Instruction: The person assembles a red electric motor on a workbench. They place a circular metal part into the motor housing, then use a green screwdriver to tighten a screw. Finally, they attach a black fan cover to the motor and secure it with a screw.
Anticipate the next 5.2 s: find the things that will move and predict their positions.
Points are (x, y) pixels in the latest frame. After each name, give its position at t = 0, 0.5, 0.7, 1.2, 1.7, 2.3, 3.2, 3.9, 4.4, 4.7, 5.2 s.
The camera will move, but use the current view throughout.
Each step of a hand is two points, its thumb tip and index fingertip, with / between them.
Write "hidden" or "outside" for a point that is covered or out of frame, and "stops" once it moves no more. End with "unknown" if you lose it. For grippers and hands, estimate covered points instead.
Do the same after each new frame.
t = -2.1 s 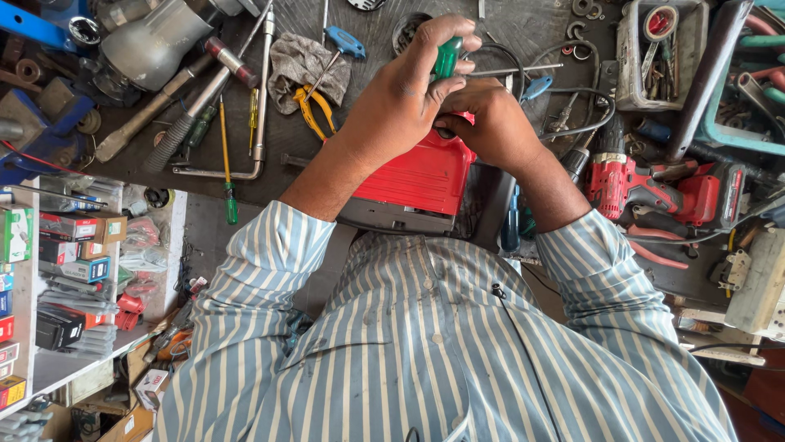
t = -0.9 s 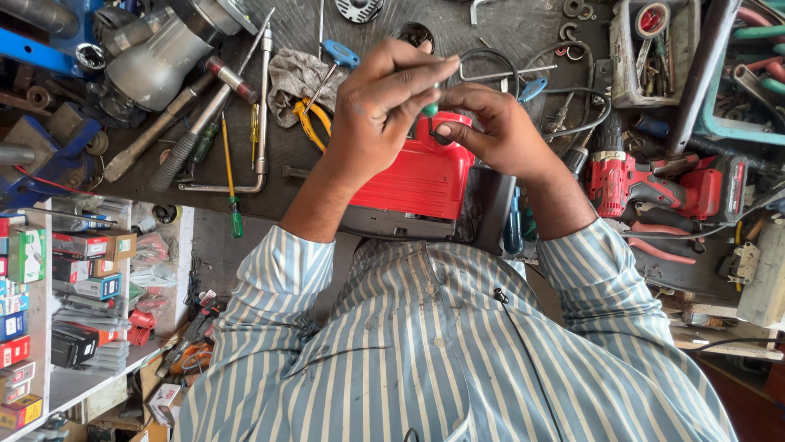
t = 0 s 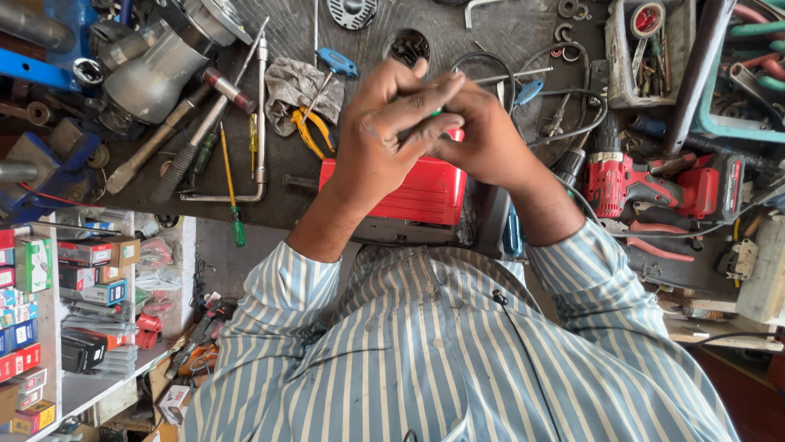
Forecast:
left hand: (460, 133)/(468, 78) (439, 112)/(466, 78) (453, 133)/(458, 88) (457, 140)/(468, 101) (462, 134)/(469, 95) (469, 134)/(463, 93) (450, 120)/(452, 90) (464, 121)/(460, 85) (448, 124)/(453, 82) (433, 118)/(455, 94) (452, 136)/(461, 90)
right hand: (425, 138)/(422, 109) (434, 137)/(429, 116) (427, 136)/(426, 111) (428, 129)/(438, 107) (429, 128)/(445, 108) (425, 131)/(442, 104) (436, 139)/(430, 116) (441, 129)/(443, 112) (428, 130)/(435, 106) (425, 134)/(428, 118) (426, 132)/(438, 119)

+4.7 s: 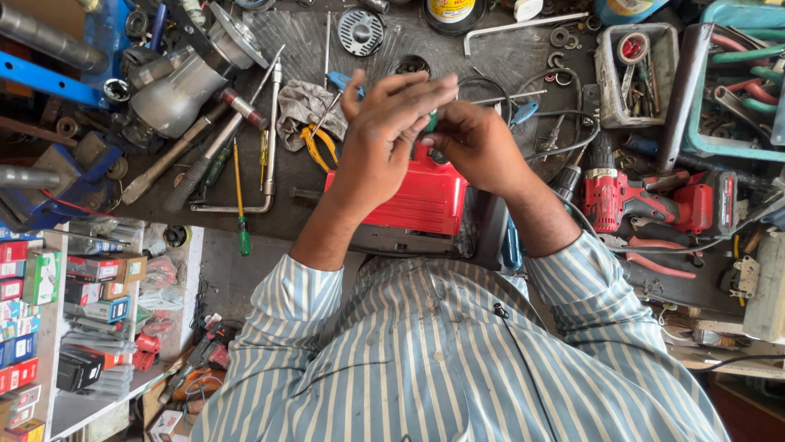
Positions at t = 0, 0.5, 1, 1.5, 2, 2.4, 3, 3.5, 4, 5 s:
green-handled screwdriver: (429, 122) (429, 123) (431, 121) hidden hidden hidden (448, 116) (444, 125) (461, 133) (470, 137)
left hand: (431, 120)/(451, 97) (449, 136)/(455, 92) (452, 136)/(452, 87) (436, 110)/(457, 99) (435, 119)/(438, 137) (425, 112)/(432, 130) (463, 129)/(463, 80) (459, 137)/(451, 98) (487, 152)/(486, 107) (492, 162)/(506, 118)
right hand: (425, 140)/(428, 126) (426, 139)/(437, 127) (425, 142)/(432, 120) (425, 138)/(422, 131) (434, 152)/(430, 151) (429, 147)/(425, 146) (463, 157)/(463, 144) (461, 161)/(460, 149) (461, 163)/(466, 151) (461, 150)/(473, 131)

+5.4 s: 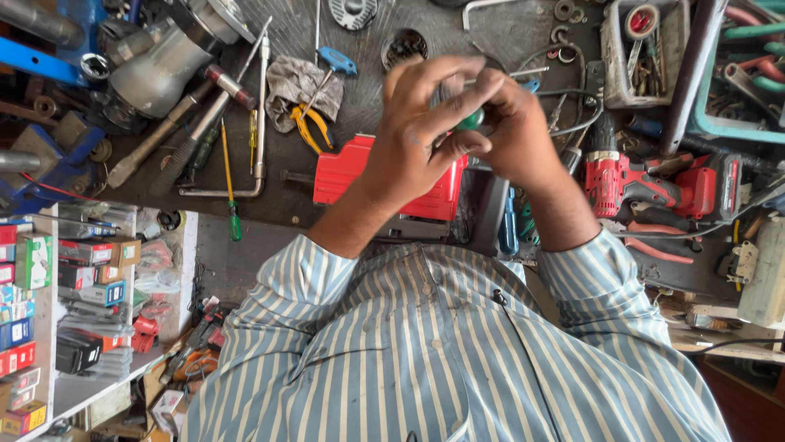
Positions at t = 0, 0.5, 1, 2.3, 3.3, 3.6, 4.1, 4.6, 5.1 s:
green-handled screwdriver: (470, 119) (466, 116) hidden (483, 109) (474, 97) (472, 101) (468, 108) (486, 115) hidden
left hand: (484, 136)/(494, 85) (488, 134)/(495, 89) (481, 126)/(496, 82) (479, 128)/(500, 88) (491, 127)/(505, 95) (484, 123)/(506, 90) (489, 123)/(500, 84) (470, 138)/(474, 107) (439, 143)/(448, 128)
right hand: (452, 131)/(460, 106) (456, 131)/(459, 109) (453, 131)/(455, 103) (457, 130)/(462, 103) (460, 128)/(471, 111) (461, 127)/(461, 109) (464, 127)/(460, 105) (500, 123)/(490, 96) (446, 98)/(471, 121)

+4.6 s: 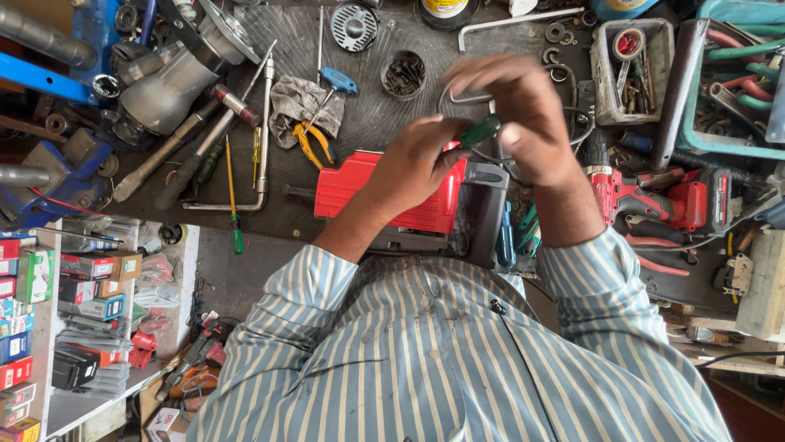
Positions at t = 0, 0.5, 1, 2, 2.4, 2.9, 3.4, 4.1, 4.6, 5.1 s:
red electric motor: (400, 199) (386, 201) (384, 195) (395, 190) (395, 188) (399, 200) (389, 195) (364, 186) (347, 188) (355, 188)
green-handled screwdriver: (480, 131) hidden hidden hidden hidden (403, 158) (283, 29) stops
black power cord: (579, 113) (579, 113) (579, 113) (579, 113) (579, 113) (579, 113) (579, 113) (493, 125) (468, 175) (519, 170)
left hand: (466, 153)/(469, 124) (436, 158)/(445, 144) (436, 156)/(449, 147) (437, 157)/(446, 144) (451, 158)/(450, 148) (405, 157)/(413, 133) (310, 174)/(311, 160) (319, 202)/(301, 172) (285, 205)/(263, 174) (342, 46)/(341, 38)
right hand: (492, 140)/(483, 114) (442, 116)/(465, 137) (469, 100)/(456, 144) (447, 107)/(465, 142) (462, 105)/(451, 146) (489, 183)/(501, 142) (501, 175)/(507, 169) (468, 179)/(490, 176) (454, 217)/(459, 213) (510, 201)/(481, 214)

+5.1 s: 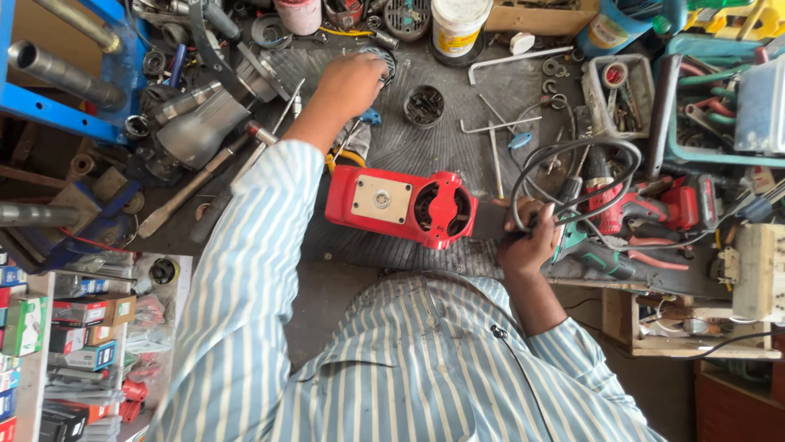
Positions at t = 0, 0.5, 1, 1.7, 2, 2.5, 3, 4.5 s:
red electric motor: (405, 206) (406, 203) (406, 207) (406, 207) (406, 207) (406, 207) (406, 207) (428, 215)
round black vented fan cover: (383, 65) (383, 65) (383, 65) (383, 65) (383, 65) (378, 62) (389, 69) (428, 185)
black power cord: (574, 178) (557, 159) (567, 126) (567, 126) (567, 126) (567, 126) (567, 126) (511, 176)
left hand: (380, 83)/(379, 75) (397, 77)/(391, 65) (422, 114)/(411, 104) (410, 88)/(404, 85) (357, 57)/(360, 53) (378, 65)/(352, 33) (388, 72)/(377, 63) (440, 196)/(426, 152)
right hand: (553, 208)/(524, 222) (534, 234)/(520, 216) (476, 123)/(474, 111) (432, 107)/(428, 97) (428, 104)/(428, 100) (444, 96)/(440, 89) (430, 98)/(430, 96) (474, 234)/(485, 221)

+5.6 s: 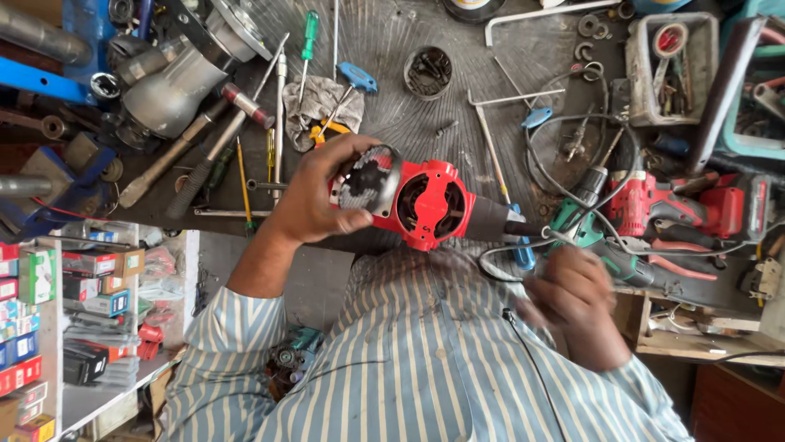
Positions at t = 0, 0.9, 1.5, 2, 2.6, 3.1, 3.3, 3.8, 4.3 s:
red electric motor: (420, 201) (392, 192) (385, 196) (390, 199) (386, 189) stops
round black vented fan cover: (369, 180) (426, 209) (419, 213) (423, 210) (429, 208) (432, 206) (433, 205) (431, 208) (426, 211)
black power cord: (540, 233) (545, 175) stops
small dark screw: hidden hidden hidden (336, 162) (420, 245) hidden hidden hidden hidden
left hand: (374, 223)/(380, 150) (399, 246)/(413, 168) (400, 239)/(409, 170) (333, 166)/(347, 145) (420, 256)/(414, 245) (420, 252)/(420, 244) (426, 258)/(416, 245) (420, 253)/(416, 228) (425, 259)/(431, 238)
right hand: (523, 292)/(535, 282) (452, 263)/(457, 175) (421, 254)/(441, 173) (432, 251)/(442, 169) (436, 249)/(444, 168) (437, 248)/(446, 166) (436, 248)/(447, 168) (459, 243)/(468, 167) (505, 162)/(488, 143)

